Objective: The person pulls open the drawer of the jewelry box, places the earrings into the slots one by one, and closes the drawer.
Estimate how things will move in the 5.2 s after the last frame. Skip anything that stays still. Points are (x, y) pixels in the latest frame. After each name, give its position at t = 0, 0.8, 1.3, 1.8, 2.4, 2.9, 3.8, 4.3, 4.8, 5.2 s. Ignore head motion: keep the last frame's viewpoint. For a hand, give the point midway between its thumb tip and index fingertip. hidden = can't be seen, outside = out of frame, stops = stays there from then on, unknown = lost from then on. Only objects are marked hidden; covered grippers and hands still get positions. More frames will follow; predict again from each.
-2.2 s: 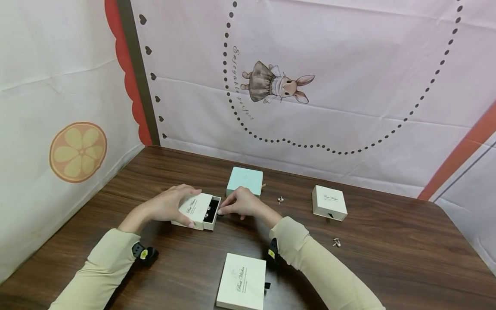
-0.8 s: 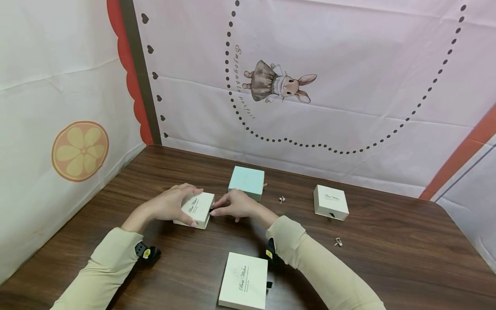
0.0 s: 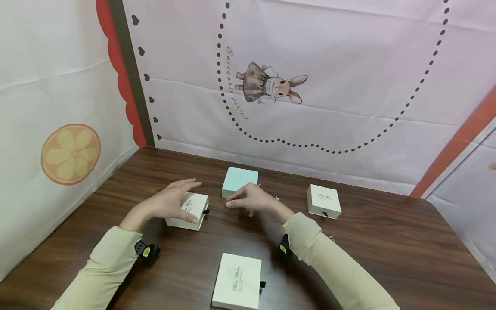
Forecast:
mint blue jewelry box with drawer: (239, 181) (242, 183) (246, 185) stops
left hand: (196, 202) (234, 185) (248, 182) stops
right hand: (223, 204) (252, 185) (258, 181) (255, 184) (256, 188) (262, 189) (271, 191) (273, 191) (273, 190) (274, 196)

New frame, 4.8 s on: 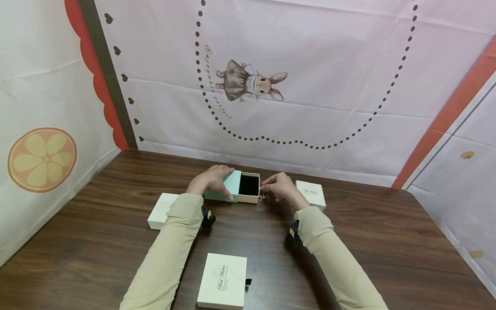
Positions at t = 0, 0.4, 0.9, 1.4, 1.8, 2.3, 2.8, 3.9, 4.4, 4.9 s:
small stud earring: (263, 196) (263, 196) (263, 197) (265, 196) (266, 190) (265, 179) (262, 178) (250, 179) (246, 181) (246, 182)
right hand: (259, 188) (260, 194) (260, 197) (262, 197) (264, 189) (262, 181) (259, 181) (246, 180) (243, 182) (243, 183)

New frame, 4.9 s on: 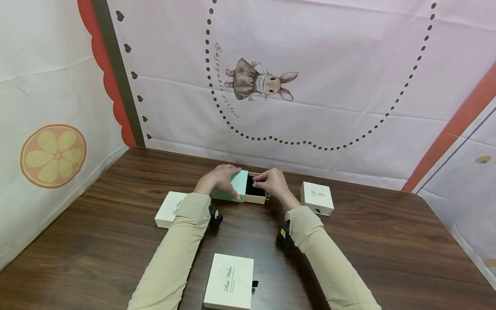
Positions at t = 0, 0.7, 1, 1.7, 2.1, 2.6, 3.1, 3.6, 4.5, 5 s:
small stud earring: (268, 200) (268, 200) (268, 200) (268, 200) (268, 200) (268, 200) (267, 200) (267, 200) (271, 190) (272, 185)
right hand: (250, 183) (250, 183) (250, 183) (261, 177) (266, 181) (266, 193) (264, 199) (263, 201) (268, 192) (269, 187)

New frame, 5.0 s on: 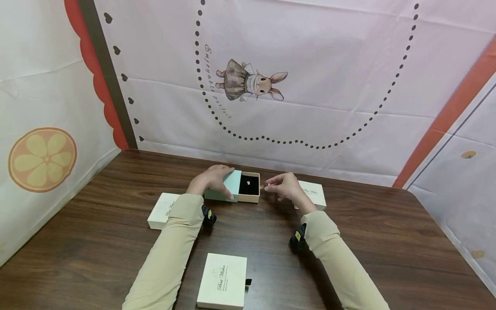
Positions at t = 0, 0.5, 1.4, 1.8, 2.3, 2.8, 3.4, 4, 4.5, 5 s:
small stud earring: (265, 184) (260, 181) (246, 186) stops
right hand: (262, 187) (256, 183) (244, 188) (243, 190) (242, 190) (243, 190) (256, 180) (258, 185) (253, 186) (250, 186)

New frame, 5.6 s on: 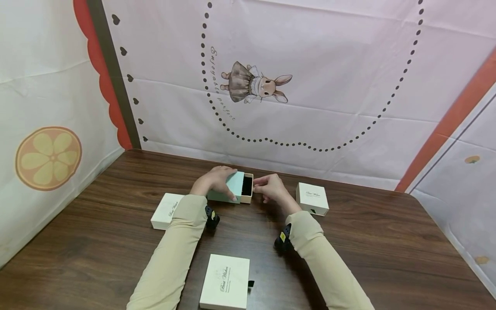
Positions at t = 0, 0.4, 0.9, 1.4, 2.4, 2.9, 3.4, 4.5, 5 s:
right hand: (250, 186) (247, 186) (244, 186) (241, 186) (253, 182) (293, 182) (315, 199) (312, 216) (313, 219)

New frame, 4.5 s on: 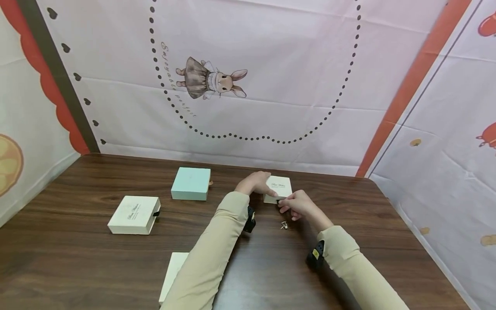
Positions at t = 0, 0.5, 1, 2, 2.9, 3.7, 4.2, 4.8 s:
right hand: (277, 206) (277, 210) (278, 213) (280, 220) (281, 224) (282, 234) (285, 231) (287, 220)

